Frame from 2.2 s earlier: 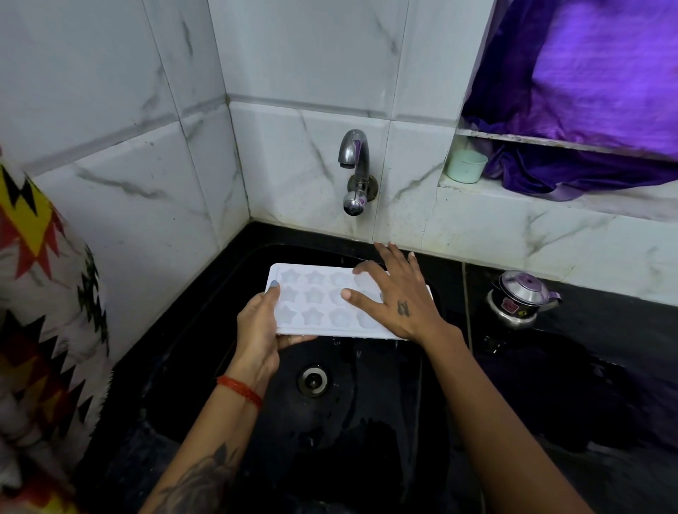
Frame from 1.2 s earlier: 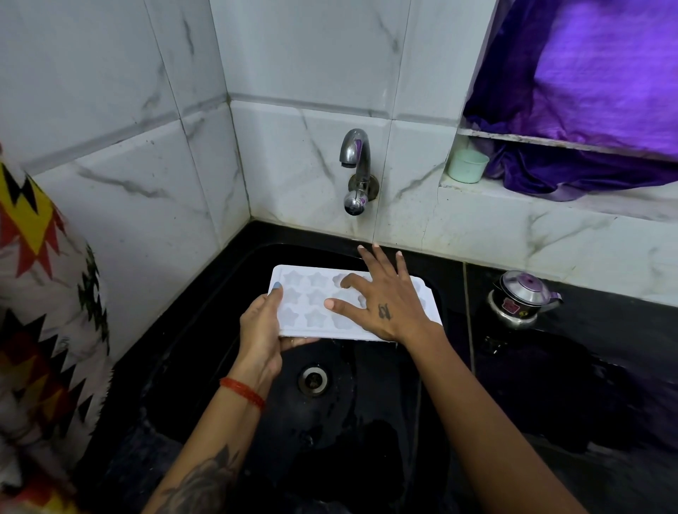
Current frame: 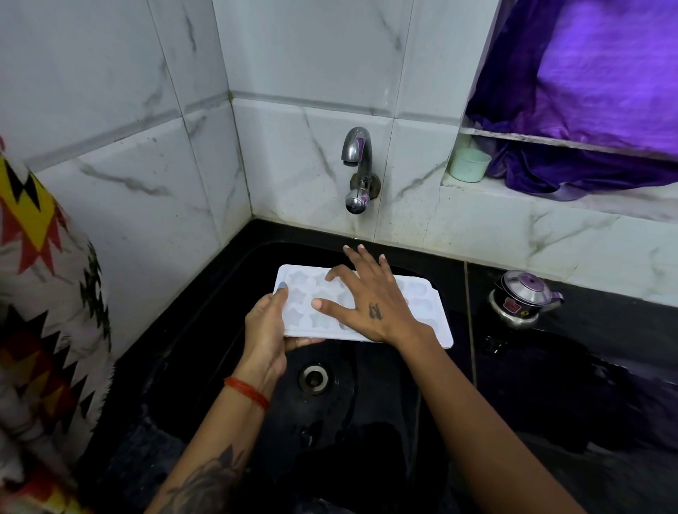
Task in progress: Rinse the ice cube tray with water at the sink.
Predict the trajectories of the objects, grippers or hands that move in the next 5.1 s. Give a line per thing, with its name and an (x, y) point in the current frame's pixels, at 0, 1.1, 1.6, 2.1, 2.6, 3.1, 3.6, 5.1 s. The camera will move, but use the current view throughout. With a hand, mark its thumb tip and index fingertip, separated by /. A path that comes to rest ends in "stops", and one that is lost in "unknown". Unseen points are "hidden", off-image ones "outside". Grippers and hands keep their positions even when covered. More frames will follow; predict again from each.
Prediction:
white ice cube tray: (359, 305) (364, 307) (365, 308) (368, 310) (368, 311) (365, 310) (350, 303) (344, 303)
left hand: (288, 282)/(298, 290) (292, 282)/(302, 290) (293, 283)/(305, 292) (295, 281)/(308, 290) (297, 284)/(307, 294) (294, 284)/(304, 293) (280, 282)/(289, 291) (273, 284)/(282, 293)
right hand: (312, 301)/(325, 280) (309, 286)/(318, 285) (309, 295)/(323, 281) (290, 293)/(297, 278) (293, 295)/(299, 281) (293, 293)/(297, 281) (361, 290)/(375, 283) (386, 313)/(395, 301)

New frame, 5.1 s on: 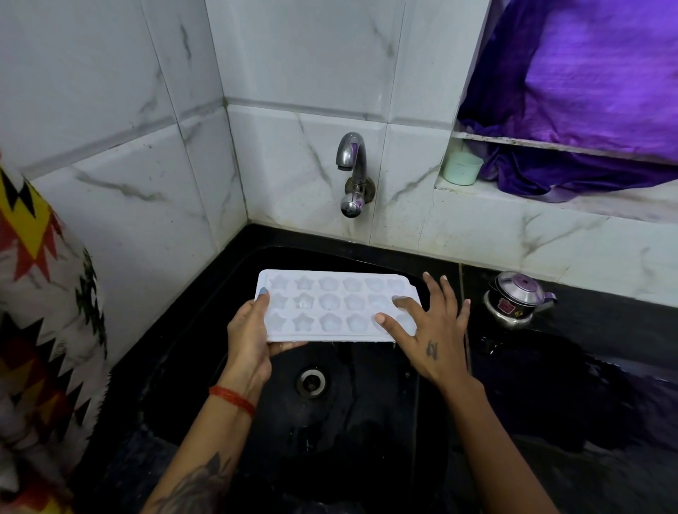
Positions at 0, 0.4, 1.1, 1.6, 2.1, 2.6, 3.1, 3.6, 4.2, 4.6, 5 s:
right hand: (382, 315)/(391, 303) (382, 316)/(393, 306) (384, 318)/(391, 303) (379, 314)/(396, 304) (364, 315)/(369, 304) (364, 317)/(377, 308) (365, 319)/(371, 302) (366, 319)/(374, 303) (340, 314)/(353, 303) stops

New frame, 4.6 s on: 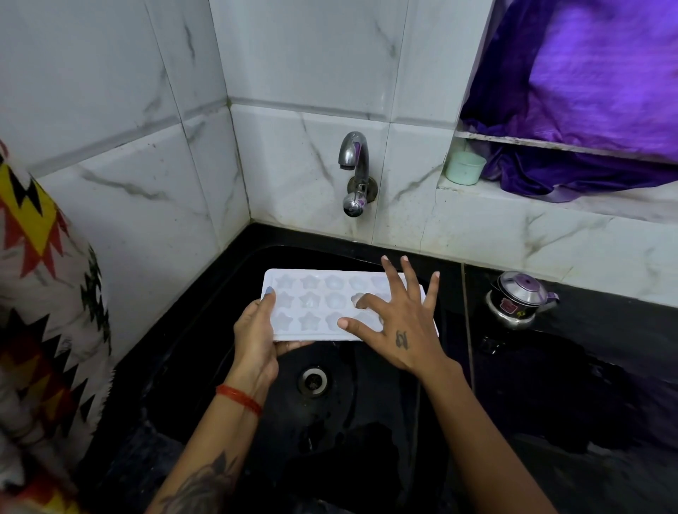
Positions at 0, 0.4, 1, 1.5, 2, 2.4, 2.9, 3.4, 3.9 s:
right hand: (342, 316)/(352, 306) (342, 316)/(354, 303) (343, 320)/(354, 306) (322, 316)/(339, 291) (322, 318)/(331, 305) (323, 319)/(335, 302) (322, 323)/(331, 306) (311, 314)/(326, 289) (300, 320)/(305, 299)

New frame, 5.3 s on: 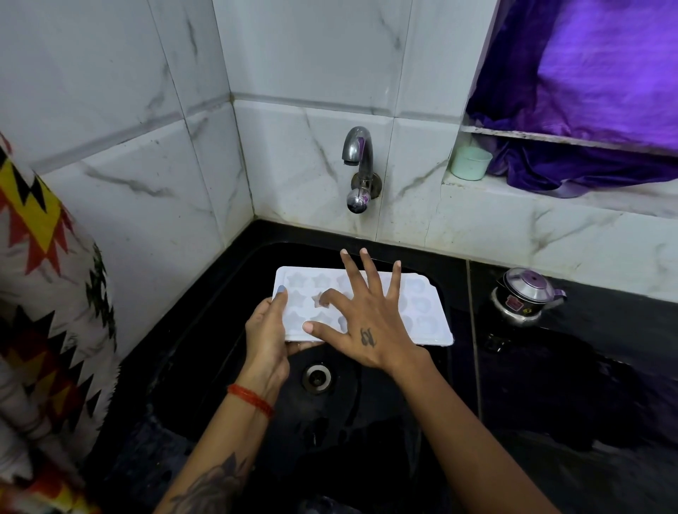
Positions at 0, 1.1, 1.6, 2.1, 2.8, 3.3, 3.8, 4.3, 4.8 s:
white ice cube tray: (359, 305) (361, 305) (360, 306) (355, 305) (346, 301) stops
left hand: (286, 286)/(298, 294) (286, 283)/(300, 295) (285, 284)/(299, 295) (282, 284)/(292, 294) (274, 284)/(284, 293) stops
right hand: (303, 320)/(316, 302) (278, 318)/(288, 299) (280, 305)/(286, 300) (304, 309)/(315, 288) (398, 319)/(406, 317) (398, 319)/(410, 324) (400, 317)/(401, 314) (402, 320)/(414, 324) (378, 315)/(385, 316)

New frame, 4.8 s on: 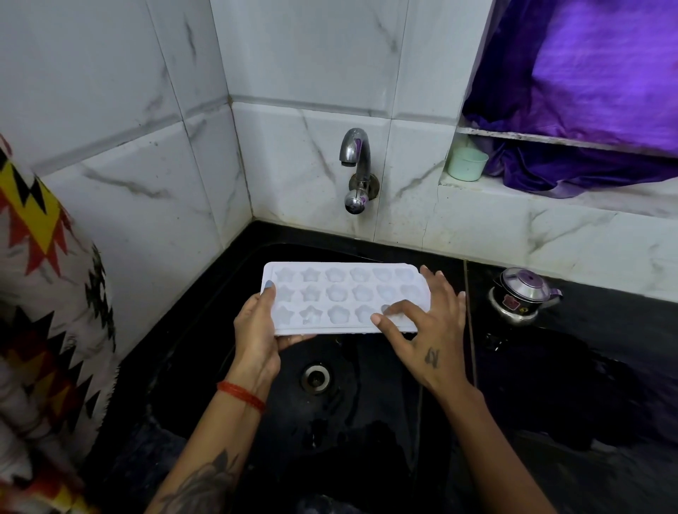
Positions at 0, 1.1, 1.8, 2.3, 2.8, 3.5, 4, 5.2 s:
right hand: (376, 315)/(383, 315) (380, 317)/(381, 318) (381, 319)/(385, 322) (360, 317)/(369, 317) (357, 319)/(368, 327) (358, 318)/(366, 324) (359, 318)/(361, 319) (332, 324)/(343, 328)

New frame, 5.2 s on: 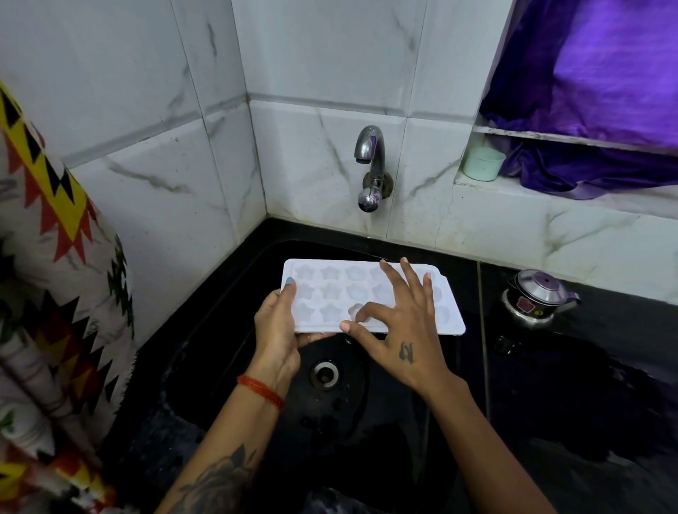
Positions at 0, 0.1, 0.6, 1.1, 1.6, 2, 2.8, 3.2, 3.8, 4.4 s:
right hand: (343, 319)/(353, 323) (343, 320)/(358, 325) (346, 321)/(353, 324) (327, 316)/(336, 311) (329, 316)/(330, 320) (330, 319)/(331, 317) (309, 318)/(309, 313) (309, 319)/(307, 320) (318, 315)/(319, 288) (381, 286)/(420, 261)

